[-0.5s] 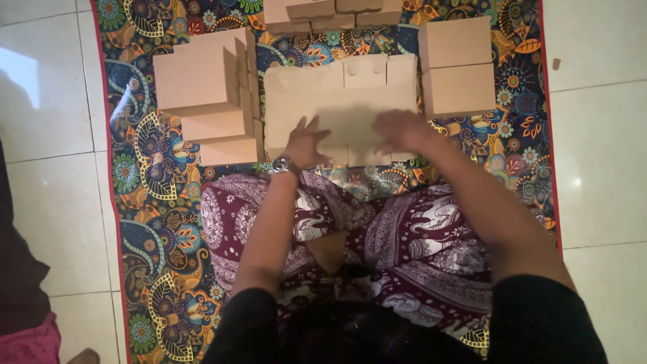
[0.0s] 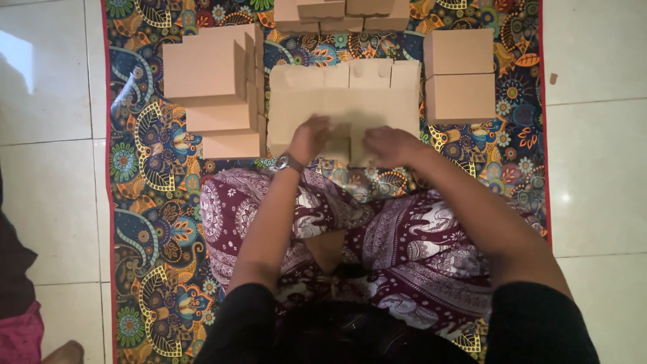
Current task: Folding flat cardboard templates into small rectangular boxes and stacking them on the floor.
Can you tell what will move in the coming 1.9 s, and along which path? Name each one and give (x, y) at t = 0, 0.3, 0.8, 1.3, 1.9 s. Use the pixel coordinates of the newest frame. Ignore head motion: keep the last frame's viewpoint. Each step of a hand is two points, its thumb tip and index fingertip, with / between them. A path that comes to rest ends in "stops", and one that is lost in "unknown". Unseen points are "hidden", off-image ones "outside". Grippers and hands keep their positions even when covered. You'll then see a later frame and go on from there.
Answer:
left hand: (334, 131)/(335, 126) (333, 126)/(330, 123) (362, 158)/(366, 142) (362, 169)/(364, 160) (378, 173)/(378, 147)
right hand: (372, 163)/(366, 145) (376, 129)/(374, 129) (384, 139)/(382, 138) (379, 139)/(380, 136) (372, 154)/(378, 156)

